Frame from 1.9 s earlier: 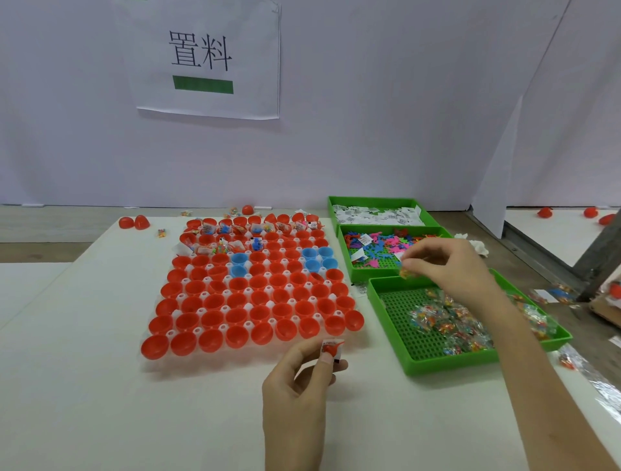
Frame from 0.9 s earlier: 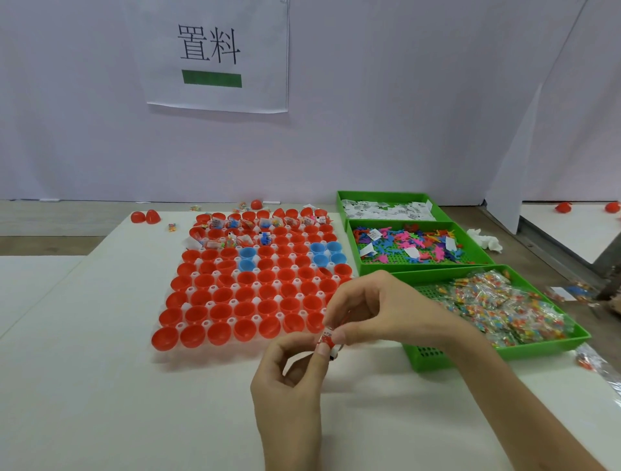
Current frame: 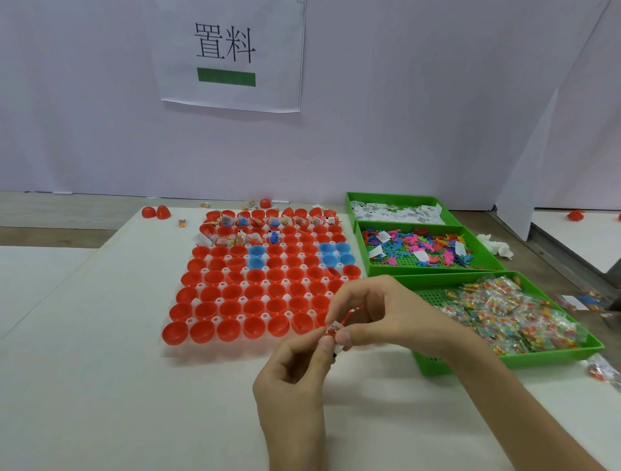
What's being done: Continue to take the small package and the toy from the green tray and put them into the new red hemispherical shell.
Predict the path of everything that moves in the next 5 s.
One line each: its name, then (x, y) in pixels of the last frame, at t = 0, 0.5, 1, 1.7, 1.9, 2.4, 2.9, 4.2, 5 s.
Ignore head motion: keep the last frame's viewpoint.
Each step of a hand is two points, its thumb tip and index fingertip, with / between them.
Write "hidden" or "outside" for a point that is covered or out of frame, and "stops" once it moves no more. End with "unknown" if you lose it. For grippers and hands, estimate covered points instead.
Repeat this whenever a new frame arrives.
red toy with paper slip and small packet: (334, 335) (329, 326) (291, 231) hidden hidden hidden (294, 236) stops
left hand: (331, 340)/(332, 331) (335, 338)/(325, 333) (331, 350)/(328, 346) (330, 346)/(328, 343) (330, 346)/(327, 343) (331, 351)/(327, 347) (349, 368)/(348, 364) (372, 376)/(365, 372) (390, 376)/(380, 368)
right hand: (330, 335)/(325, 320) (329, 318)/(323, 311) (288, 225)/(286, 223) (293, 233)/(285, 234) (289, 236)/(285, 237) (285, 232)/(287, 230) (384, 211)/(389, 215) (385, 252)/(392, 254) (390, 263)/(395, 259)

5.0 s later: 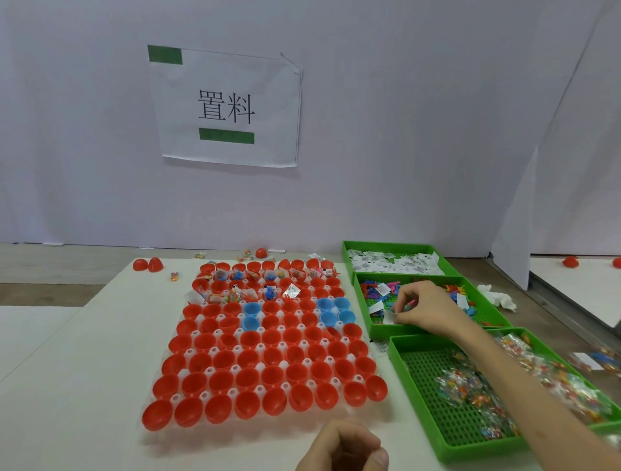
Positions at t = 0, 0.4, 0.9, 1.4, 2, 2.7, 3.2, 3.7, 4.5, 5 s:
blue toy with paper slip and small packet: (390, 317) (398, 293) (357, 344) (334, 421) (350, 419) (351, 423) (351, 423) (346, 419) (327, 414) (327, 416)
left hand: outside/(392, 461) (372, 466)/(368, 467) (379, 417)/(375, 408) (322, 410)/(342, 413) (344, 431)/(358, 418) (348, 439)/(357, 414) (353, 444)/(358, 416) (349, 437)/(351, 410) (327, 429)/(326, 414) (323, 425)/(314, 403)
right hand: (392, 320)/(397, 316) (390, 292)/(407, 297) (362, 346)/(370, 351) (347, 408)/(342, 412) (431, 341)/(426, 346) (432, 356)/(435, 356) (434, 355)/(436, 348) (335, 395)/(340, 389) (331, 413)/(322, 397) (327, 409)/(319, 399)

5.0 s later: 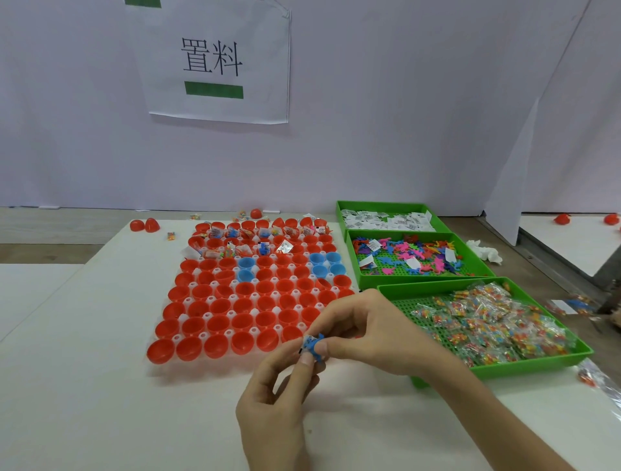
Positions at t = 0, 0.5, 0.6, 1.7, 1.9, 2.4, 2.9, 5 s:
blue toy with paper slip and small packet: (313, 348) (315, 347) (315, 346) (295, 325) (308, 236) (294, 246) hidden (298, 247)
left hand: (310, 355)/(301, 337) (313, 362)/(308, 341) (314, 361)/(308, 342) (302, 353)/(301, 329) (306, 351)/(316, 347) (311, 358)/(321, 365) (310, 358)/(320, 366) unknown
right hand: (313, 343)/(306, 334) (316, 345)/(307, 332) (315, 344)/(306, 331) (297, 321)/(295, 314) (310, 233)/(310, 229) (289, 247)/(289, 244) (297, 244)/(293, 247) unknown

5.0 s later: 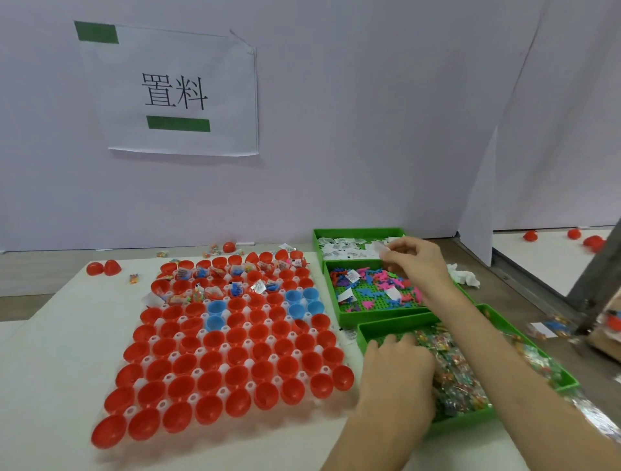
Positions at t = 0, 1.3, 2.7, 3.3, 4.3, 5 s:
small packet with white paper slip and toy: hidden (354, 289) (345, 283) (349, 279) (358, 291) (364, 298)

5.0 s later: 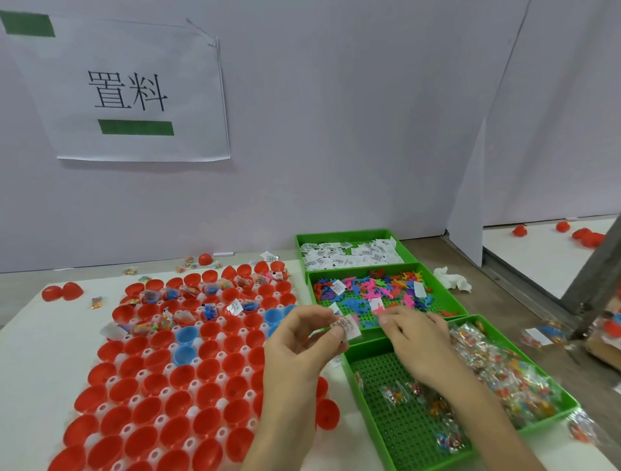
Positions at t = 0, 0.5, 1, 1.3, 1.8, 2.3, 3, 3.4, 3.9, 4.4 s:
right hand: (384, 310)/(371, 317) (362, 315)/(351, 327) (381, 318)/(365, 313) (389, 319)/(370, 325) (397, 310)/(388, 308) (389, 313)/(381, 326) (398, 307)/(399, 292) (360, 322)/(361, 319) (358, 325)/(349, 321) (373, 310)/(365, 293)

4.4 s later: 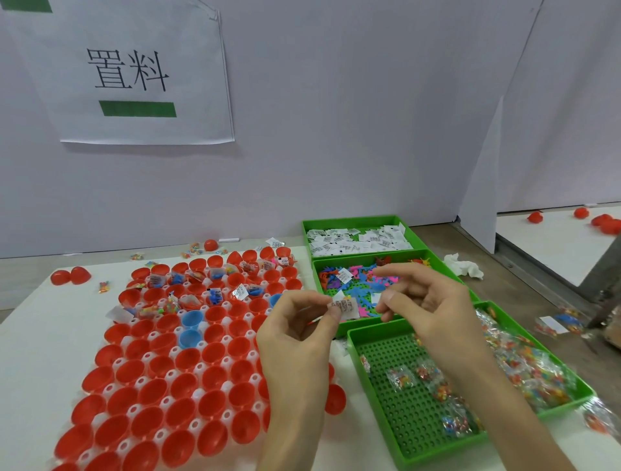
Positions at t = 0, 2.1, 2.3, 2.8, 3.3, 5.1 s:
small packet with white paper slip and toy: (344, 307) hidden hidden hidden hidden (276, 284)

